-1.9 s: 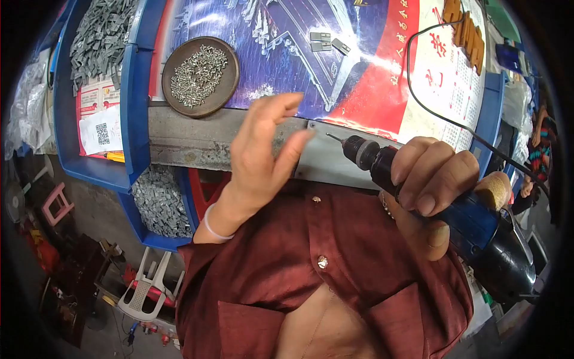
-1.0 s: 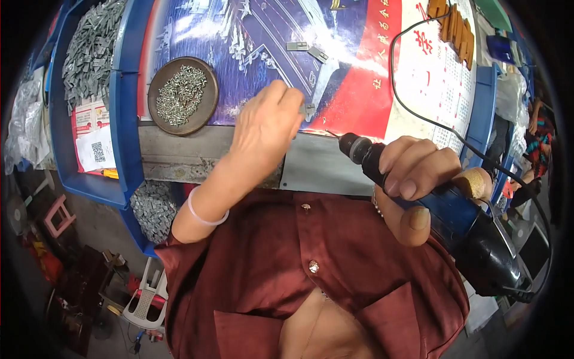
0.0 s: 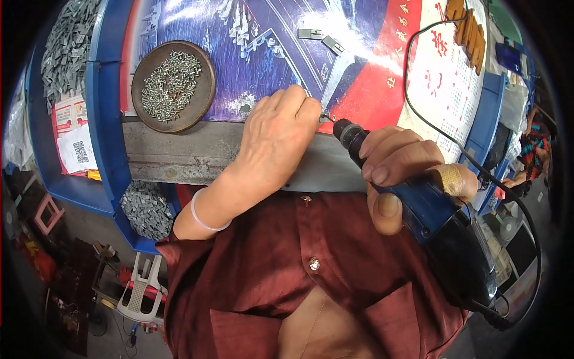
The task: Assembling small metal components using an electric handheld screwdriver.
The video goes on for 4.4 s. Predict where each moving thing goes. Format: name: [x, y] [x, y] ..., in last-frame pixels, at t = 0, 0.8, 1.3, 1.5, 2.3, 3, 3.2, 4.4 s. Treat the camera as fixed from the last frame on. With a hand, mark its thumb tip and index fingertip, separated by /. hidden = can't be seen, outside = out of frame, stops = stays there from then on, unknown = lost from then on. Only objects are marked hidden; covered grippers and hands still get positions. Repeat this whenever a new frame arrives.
blue and black electric screwdriver: [420, 202] [407, 176] [460, 178] [405, 72] [396, 60] stops
small grey metal plate: [324, 116] [325, 115] [326, 115] [309, 127] [234, 182] [187, 208] [181, 210] [205, 178]
yellow-handled manual screwdriver: [92, 175] [92, 175] [92, 175] [92, 175] [92, 175] [100, 178] [82, 181] [250, 194]
left hand: [309, 123]/[308, 118] [312, 122]/[324, 95] [310, 123]/[321, 106] [311, 122]/[314, 109] [243, 180]/[245, 156] [196, 202]/[197, 183] [191, 204]/[193, 188] [213, 174]/[216, 153]
right hand: [378, 205]/[443, 177] [359, 193]/[412, 162] [437, 160]/[490, 123] [369, 92]/[405, 60] [102, 148]/[67, 138] [96, 184]/[103, 173] [74, 193]/[82, 183] [276, 203]/[250, 184]

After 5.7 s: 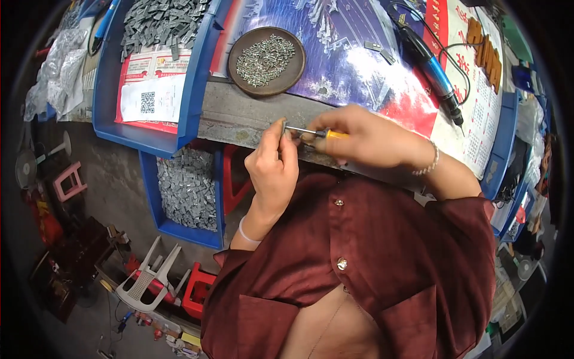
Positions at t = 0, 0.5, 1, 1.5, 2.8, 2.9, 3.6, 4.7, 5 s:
small grey metal plate: [284, 128] [288, 126] [289, 125] [298, 123] [339, 98] [341, 97] [345, 101] [310, 96] [305, 98]
yellow-handled manual screwdriver: [326, 135] [314, 136] [322, 135] [336, 137] [385, 106] [388, 104] [365, 97] [322, 45] [283, 43]
left hand: [285, 136]/[281, 121] [287, 132]/[285, 119] [292, 132]/[290, 119] [299, 131]/[300, 120] [337, 103]/[339, 91] [339, 103]/[341, 92] [345, 106]/[345, 91] [308, 99]/[315, 91] [302, 101]/[310, 92]
right hand: [327, 139]/[312, 124] [323, 148]/[312, 124] [331, 155]/[333, 136] [340, 162]/[337, 143] [390, 123]/[390, 100] [393, 119]/[392, 97] [357, 105]/[360, 91] [315, 64]/[317, 58] [290, 58]/[283, 48]

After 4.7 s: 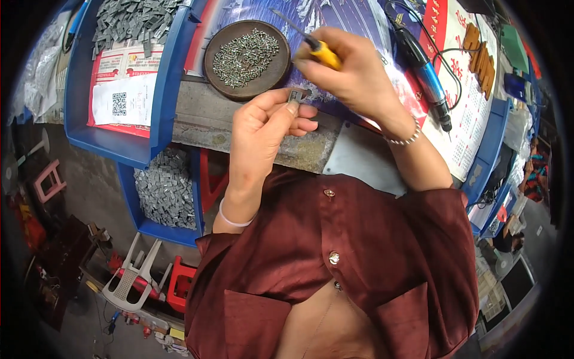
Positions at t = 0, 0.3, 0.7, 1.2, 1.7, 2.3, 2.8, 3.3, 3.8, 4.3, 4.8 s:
small grey metal plate: [294, 98] [289, 100] [290, 104] [284, 113] [281, 119] [267, 116] [262, 117] [255, 127] [260, 129] [288, 134] [295, 137]
yellow-handled manual screwdriver: [315, 46] [269, 39] [271, 36] [273, 36] [275, 35] [321, 20] [237, 5] [159, 86] [133, 130] stops
left hand: [292, 102]/[300, 93] [286, 104]/[295, 93] [287, 109]/[296, 95] [282, 119]/[291, 103] [275, 125]/[287, 110] [267, 123]/[275, 105] [261, 123]/[269, 107] [252, 136]/[262, 119] [256, 140]/[255, 113] [287, 145]/[288, 119] [295, 149]/[294, 120]
right hand: [303, 65]/[305, 57] [274, 56]/[268, 43] [273, 50]/[271, 42] [266, 57]/[274, 47] [270, 47]/[269, 40] [303, 34]/[314, 37] [242, 19]/outside [131, 113]/[126, 106] [286, 69]/[257, 80] [323, 80]/[282, 90] [318, 124]/[298, 117]

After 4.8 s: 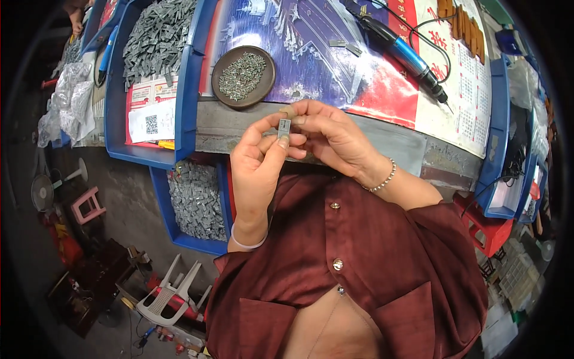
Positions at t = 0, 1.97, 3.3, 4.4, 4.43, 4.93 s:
blue and black electric screwdriver: [404, 54] [404, 54] [404, 54] [428, 53] [431, 54] [442, 101]
small grey metal plate: [284, 129] [342, 169] [297, 141] [154, 93] [154, 93] hidden
left hand: [285, 139]/[282, 116] [344, 179]/[342, 150] [289, 145]/[296, 135] [150, 100]/[152, 96] [150, 94]/[152, 90] [210, 122]/[208, 109]
right hand: [301, 115]/[286, 113] [402, 140]/[401, 141] [389, 167]/[384, 149] [419, 70]/[426, 44] [422, 71]/[428, 46] [425, 125]/[418, 65]

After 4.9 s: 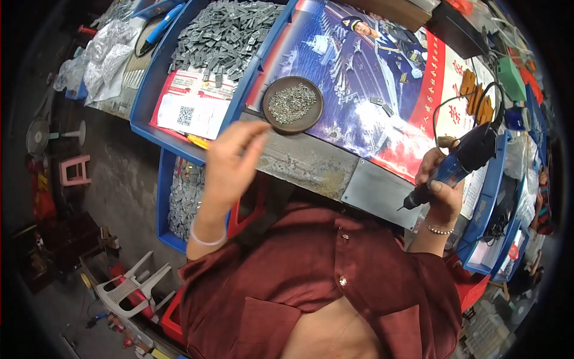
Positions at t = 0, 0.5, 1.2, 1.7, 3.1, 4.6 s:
blue and black electric screwdriver: [451, 168] [446, 188] [434, 181] [436, 186] [460, 208] [453, 207]
tiny silver screw: hidden hidden hidden [297, 94] [361, 162] [367, 166]
left hand: [261, 135]/[262, 123] [299, 94]/[293, 91] [295, 94]/[289, 93] [297, 102]/[293, 91] [358, 167]/[359, 149] [363, 167]/[366, 142]
right hand: [436, 184]/[439, 136] [430, 201]/[438, 161] [414, 198]/[422, 159] [415, 196]/[425, 159] [470, 226]/[492, 177] [470, 238]/[501, 191]

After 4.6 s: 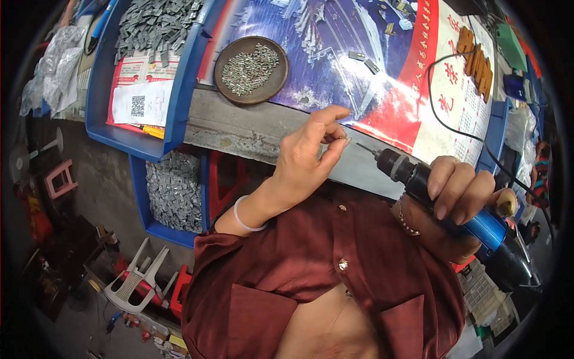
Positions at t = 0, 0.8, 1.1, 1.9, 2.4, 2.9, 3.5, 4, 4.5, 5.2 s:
blue and black electric screwdriver: [457, 211] [454, 208] [452, 209] [448, 211] [450, 195] [447, 206] [433, 218] [433, 211] [431, 205] [453, 198]
tiny silver screw: [347, 138] [335, 130] [328, 124] [334, 137] [334, 136] [334, 138] [334, 136] [348, 142] [346, 152] [347, 150]
left hand: [342, 139]/[343, 109] [326, 128]/[331, 127] [319, 125]/[326, 127] [322, 127]/[330, 132] [322, 128]/[329, 134] [324, 129]/[332, 135] [324, 127]/[329, 135] [337, 131]/[344, 137] [342, 142]/[348, 145] [342, 136]/[355, 141]
right hand: [473, 255]/[518, 200] [408, 252]/[511, 196] [443, 273]/[506, 204] [439, 271]/[501, 207] [458, 248]/[507, 180] [448, 261]/[502, 199] [419, 270]/[485, 214] [440, 259]/[488, 197] [441, 240]/[485, 172] [470, 224]/[494, 163]

